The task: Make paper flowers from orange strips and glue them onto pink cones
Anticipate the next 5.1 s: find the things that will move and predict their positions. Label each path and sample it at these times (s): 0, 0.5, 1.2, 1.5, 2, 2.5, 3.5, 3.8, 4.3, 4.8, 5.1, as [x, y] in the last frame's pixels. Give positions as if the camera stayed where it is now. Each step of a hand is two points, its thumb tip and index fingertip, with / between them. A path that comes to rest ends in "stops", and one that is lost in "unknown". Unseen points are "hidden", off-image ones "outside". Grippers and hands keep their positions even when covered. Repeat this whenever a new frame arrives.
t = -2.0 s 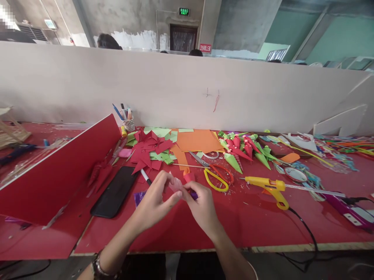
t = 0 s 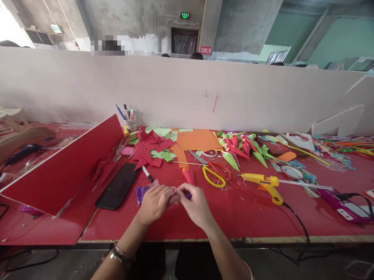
small clear plastic bag: [174, 198] [171, 199] [171, 200] [163, 181] [125, 162] stops
zip bag of purple clay: [142, 194] [142, 194] [142, 194] [145, 193] [150, 192] [154, 192] [164, 190] [167, 191] [171, 192] [171, 202] [160, 190]
lump of purple clay: [188, 195] [184, 197] [188, 198] [190, 188] [191, 181] [193, 176] [182, 179] hidden hidden hidden [192, 175]
left hand: [174, 196]/[175, 194] [173, 199]/[169, 199] [171, 203]/[171, 186] [159, 186]/[156, 182] [164, 169]/[161, 156] [156, 193]/[156, 183] [164, 177]/[164, 188] [171, 183]/[172, 188] [170, 183]/[166, 197] [169, 184]/[173, 195] [157, 175]/[156, 189]
right hand: [178, 190]/[176, 199] [175, 194]/[174, 201] [176, 194]/[176, 202] [184, 188]/[180, 185] [194, 179]/[191, 184] [189, 178]/[188, 179] [176, 178]/[173, 184] [172, 180]/[176, 190] [176, 179]/[186, 190] [175, 189]/[183, 198] [186, 181]/[181, 174]

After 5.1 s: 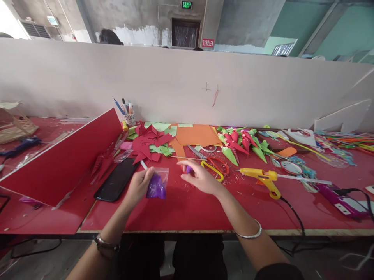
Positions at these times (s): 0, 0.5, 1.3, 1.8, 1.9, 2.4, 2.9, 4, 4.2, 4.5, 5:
zip bag of purple clay: [157, 184] [146, 184] stops
lump of purple clay: [189, 169] [178, 168] [181, 166] [172, 160] [169, 163] hidden hidden hidden hidden hidden hidden
left hand: [155, 169]/[153, 183] [174, 170]/[179, 170] [183, 165]/[181, 167] [171, 159]/[176, 159] [171, 156]/[173, 162] [182, 164]/[182, 162] [185, 168]/[182, 162] [184, 172]/[181, 165] [182, 171]/[180, 166] [184, 172]/[180, 167] [184, 173]/[180, 169]
right hand: [183, 174]/[178, 167] [178, 174]/[171, 167] [184, 168]/[181, 167] [198, 154]/[196, 150] [196, 157]/[193, 154] [193, 160]/[190, 159] [194, 159]/[191, 160] [193, 160]/[191, 158] [197, 157]/[195, 153] stops

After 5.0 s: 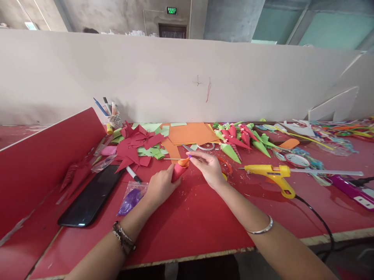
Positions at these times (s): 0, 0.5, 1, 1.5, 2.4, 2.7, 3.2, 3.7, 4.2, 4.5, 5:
pink paper cone with orange flower: [179, 170] [176, 169] [177, 167] [170, 163] [159, 156] [165, 158] [161, 166] [169, 158] [169, 159] [168, 159] [172, 159]
left hand: [179, 178]/[175, 174] [179, 177]/[176, 176] [183, 171]/[178, 179] unknown
right hand: [192, 159]/[189, 153] [190, 161]/[185, 154] [191, 160]/[184, 151] [192, 160]/[190, 149] [182, 174]/[185, 170] [180, 178]/[181, 174] [182, 174]/[176, 168] [182, 170]/[178, 164] [180, 173]/[177, 168] [181, 171]/[178, 166] [185, 163]/[183, 163]

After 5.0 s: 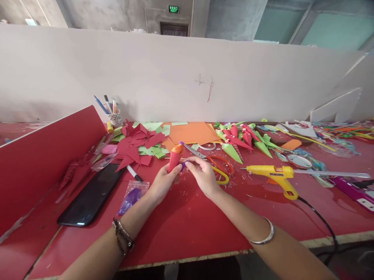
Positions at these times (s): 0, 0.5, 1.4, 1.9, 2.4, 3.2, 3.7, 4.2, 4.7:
right hand: [187, 163]/[184, 162] [194, 158]/[192, 154] [191, 160]/[187, 158] [188, 163]/[188, 161] [189, 162]/[185, 158] [187, 166]/[182, 159] [184, 168]/[181, 170] [195, 158]/[193, 153] [195, 157]/[192, 152]

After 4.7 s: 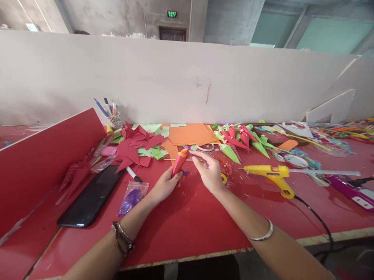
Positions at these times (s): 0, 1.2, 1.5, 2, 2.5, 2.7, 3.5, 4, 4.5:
lump of purple clay: [183, 173] hidden hidden hidden hidden [178, 167] stops
pink paper cone with orange flower: [180, 162] [181, 162] [182, 163] [182, 164] [181, 165] [167, 157] [173, 158] stops
left hand: [183, 171]/[184, 174] [182, 173]/[186, 171] [185, 174]/[187, 175] [187, 177]/[188, 181] [187, 174]/[186, 180] [178, 165]/[179, 168] [180, 167]/[182, 171] [179, 166]/[183, 163] [177, 165]/[180, 163]
right hand: [194, 158]/[190, 153] [191, 160]/[191, 158] [190, 161]/[192, 158] [190, 162]/[192, 160] [184, 167]/[183, 157] [181, 171]/[181, 160] [183, 168]/[180, 167] [193, 158]/[191, 153] [190, 161]/[187, 165]

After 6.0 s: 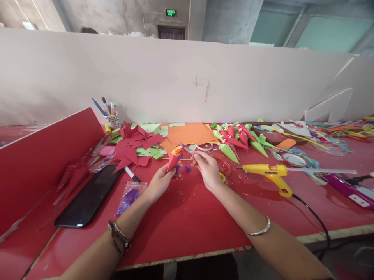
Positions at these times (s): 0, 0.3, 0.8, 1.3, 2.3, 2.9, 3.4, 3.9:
pink paper cone with orange flower: [174, 159] [173, 158] [178, 161] [179, 163] [178, 163] [178, 163] [185, 166] [187, 164]
left hand: [178, 170]/[181, 169] [177, 169]/[177, 172] [173, 172]/[171, 172] [174, 173]/[171, 171] [171, 173]/[170, 166] [174, 172]/[172, 169] [185, 178]/[182, 175] [183, 175]/[178, 176]
right hand: [194, 156]/[190, 153] [191, 158]/[188, 155] [197, 153]/[196, 148] [195, 157]/[190, 154] [194, 160]/[189, 157] [191, 162]/[194, 144] [184, 168]/[184, 150] [189, 160]/[191, 149]

